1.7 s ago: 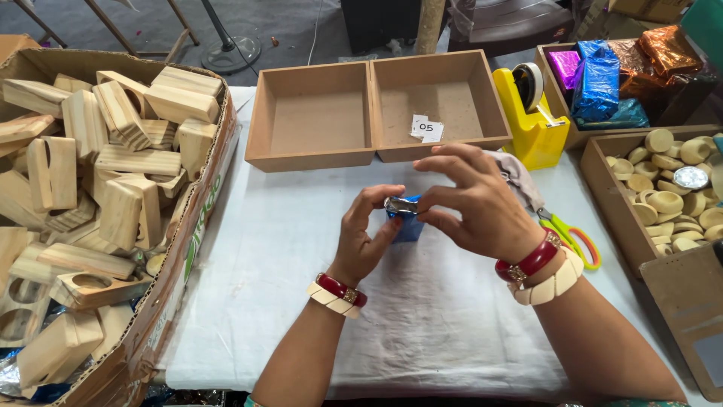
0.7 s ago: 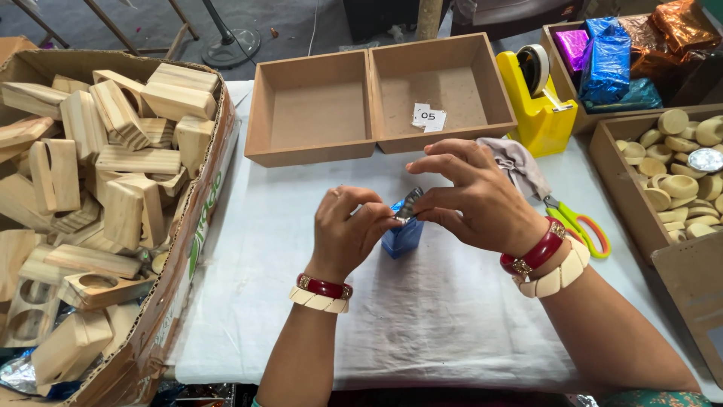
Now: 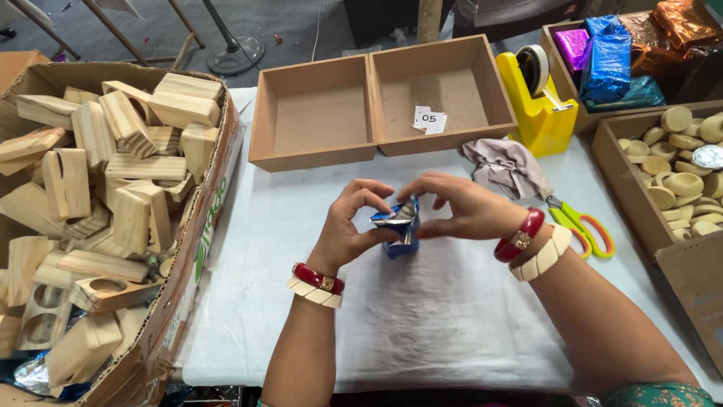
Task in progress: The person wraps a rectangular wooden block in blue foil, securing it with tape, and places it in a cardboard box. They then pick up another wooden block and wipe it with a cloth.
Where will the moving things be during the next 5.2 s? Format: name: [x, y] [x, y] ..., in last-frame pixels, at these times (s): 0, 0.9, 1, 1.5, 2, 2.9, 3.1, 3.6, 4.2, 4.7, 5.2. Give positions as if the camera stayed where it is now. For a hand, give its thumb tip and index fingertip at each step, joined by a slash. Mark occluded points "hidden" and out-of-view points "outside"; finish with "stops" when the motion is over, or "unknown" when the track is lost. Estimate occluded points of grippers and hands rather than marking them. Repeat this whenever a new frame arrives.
blue foil-wrapped block: [400, 230] [408, 224] [409, 221] [411, 223] [418, 226] [407, 222] [401, 217] [400, 216] [401, 216] [398, 215] [388, 215]
left hand: [402, 238]/[388, 212] [407, 239]/[396, 185] [425, 243]/[412, 191] [419, 218]/[407, 208] [424, 226]/[415, 207] [410, 213]/[403, 203] [399, 207]/[395, 195] [401, 205]/[391, 200] [404, 210]/[396, 193] [398, 206]/[394, 193] [388, 199]/[382, 192]
right hand: [419, 237]/[401, 193] [416, 197]/[409, 205] [420, 192]/[412, 196] [423, 188]/[410, 186] [406, 211]/[400, 197] [449, 160]/[438, 166] [428, 189]/[419, 182] [408, 195]/[415, 186] [434, 185]/[428, 172] [417, 207]/[404, 189] [401, 214]/[399, 186]

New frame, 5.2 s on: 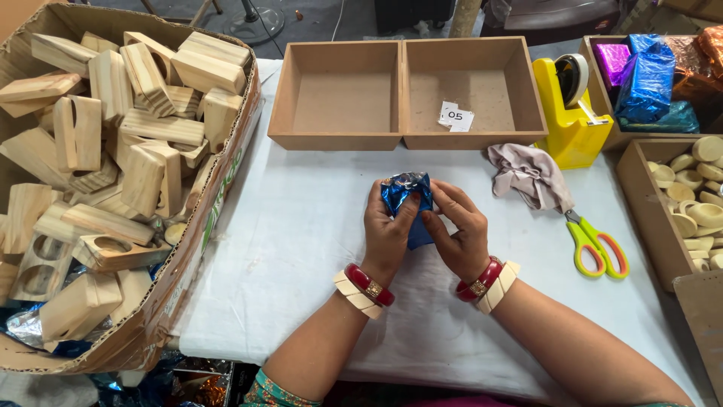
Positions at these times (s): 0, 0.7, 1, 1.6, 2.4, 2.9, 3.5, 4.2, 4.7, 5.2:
blue foil-wrapped block: [411, 210] [412, 211] [411, 212] [428, 207] [425, 209] [427, 206] [427, 211] [434, 215] [434, 213] [432, 219]
left hand: [412, 194]/[407, 185] [397, 187]/[391, 169] [414, 196]/[397, 163] [386, 197]/[397, 171] [415, 199]/[412, 175] [413, 193]/[403, 177] [406, 193]/[410, 175] [426, 208]/[417, 178] [429, 206]/[415, 179] [427, 212]/[420, 186]
right hand: [425, 211]/[427, 182] [420, 216]/[424, 184] [418, 219]/[420, 186] [438, 203]/[440, 174] [436, 208]/[437, 177] [441, 203]/[448, 191] [444, 217]/[432, 195] [445, 222]/[433, 198] [454, 199]/[459, 183] [443, 210]/[448, 205]

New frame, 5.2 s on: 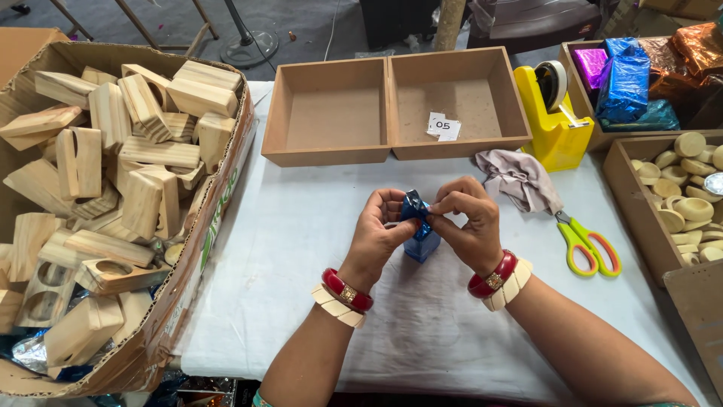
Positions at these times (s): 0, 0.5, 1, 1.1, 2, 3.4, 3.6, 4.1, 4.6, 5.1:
blue foil-wrapped block: [419, 227] [419, 231] [419, 231] [419, 231] [431, 234] [424, 227] [422, 228] [419, 223] [411, 220] [394, 198]
left hand: [415, 221]/[407, 196] [416, 218]/[408, 203] [406, 210]/[409, 205] [403, 206]/[409, 204] [421, 215]/[417, 212] [428, 225]/[419, 216] [425, 228]/[413, 215] [429, 241]/[423, 211] [411, 217]/[401, 204] [402, 204]/[394, 195]
right hand: [430, 218]/[433, 213] [437, 233]/[432, 218] [439, 234]/[424, 214] [440, 235]/[424, 216] [430, 215]/[426, 195] [442, 226]/[430, 204] [434, 228]/[426, 210] [440, 221]/[430, 217] [461, 199]/[464, 189] [620, 121]/[629, 107]

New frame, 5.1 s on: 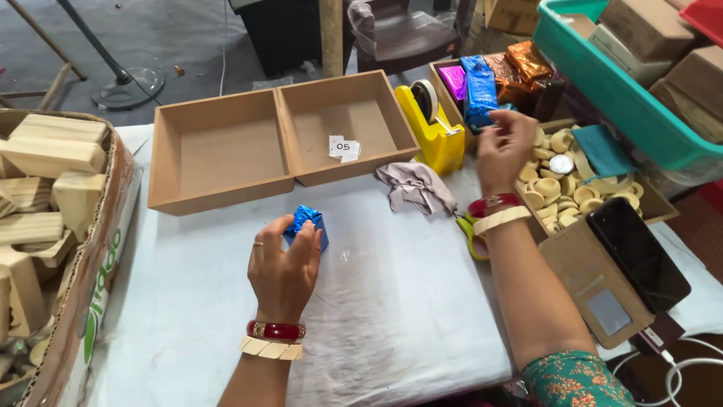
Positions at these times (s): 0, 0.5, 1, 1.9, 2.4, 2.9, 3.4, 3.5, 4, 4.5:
blue foil-wrapped block: [307, 227] [308, 227] [310, 227] [304, 226] [311, 227] [316, 228] [325, 223] [327, 224] [328, 224] [315, 230]
piece of clear tape: hidden hidden [457, 118] [454, 136] [452, 144] [353, 206] [334, 217] [334, 219] [331, 223] hidden
left hand: [317, 231]/[307, 224] [319, 235]/[313, 226] [316, 233]/[311, 223] [308, 231]/[305, 222] [313, 230]/[313, 219] [319, 230]/[317, 218] [332, 237]/[335, 229] [334, 238]/[337, 230] [338, 235]/[330, 216] [323, 230]/[300, 213]
right hand: [488, 128]/[492, 116] [459, 121]/[466, 115] [455, 112]/[459, 115] [455, 140]/[457, 147] [451, 142]/[454, 152] [360, 195]/[362, 202] [339, 213]/[353, 221] [338, 216]/[353, 223] [337, 217]/[350, 230] [333, 234]/[337, 215]

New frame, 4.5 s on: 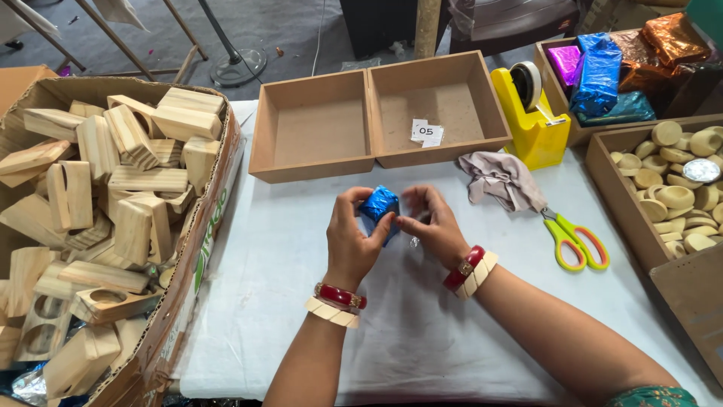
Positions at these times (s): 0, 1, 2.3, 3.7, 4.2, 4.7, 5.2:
blue foil-wrapped block: [381, 211] [396, 217] [384, 205] [323, 113] [325, 107] [337, 97] [337, 97]
left hand: [389, 212]/[369, 194] [340, 210]/[351, 178] [301, 193]/[327, 183] [317, 187]/[328, 185] [318, 184]/[339, 182] [310, 187]/[332, 181] [234, 274]/[245, 264]
right hand: [398, 218]/[404, 200] [474, 181]/[436, 168] [399, 235]/[386, 187] [335, 125]/[330, 101] [330, 118]/[347, 104] [343, 211]/[338, 183] [352, 252]/[347, 260]

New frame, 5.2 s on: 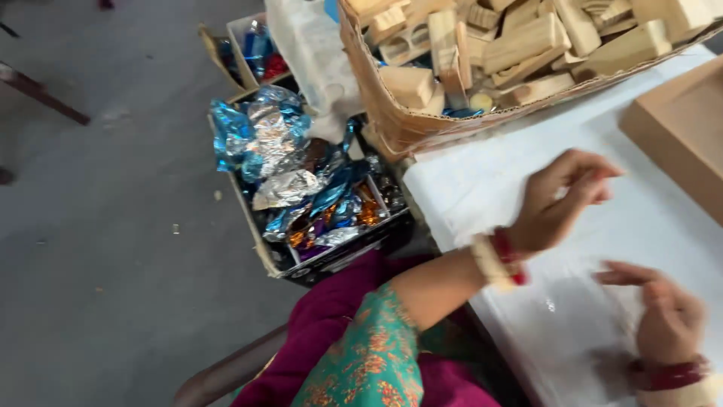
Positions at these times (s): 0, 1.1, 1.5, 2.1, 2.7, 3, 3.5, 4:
wooden block with two holes and swivel lid: [450, 59] [507, 62] [606, 36] outside outside [702, 303] [710, 310] outside
left hand: [597, 177]/[609, 181] [496, 88]/[506, 52] [609, 72]/[589, 29] [690, 297]/[717, 261] [683, 250]/[692, 238] [692, 271]/[716, 255] [677, 302]/[710, 262] [700, 286]/outside
right hand: [654, 283]/[615, 273] outside/[712, 288] outside/[716, 291] outside outside outside/[707, 276] outside outside/[697, 286]

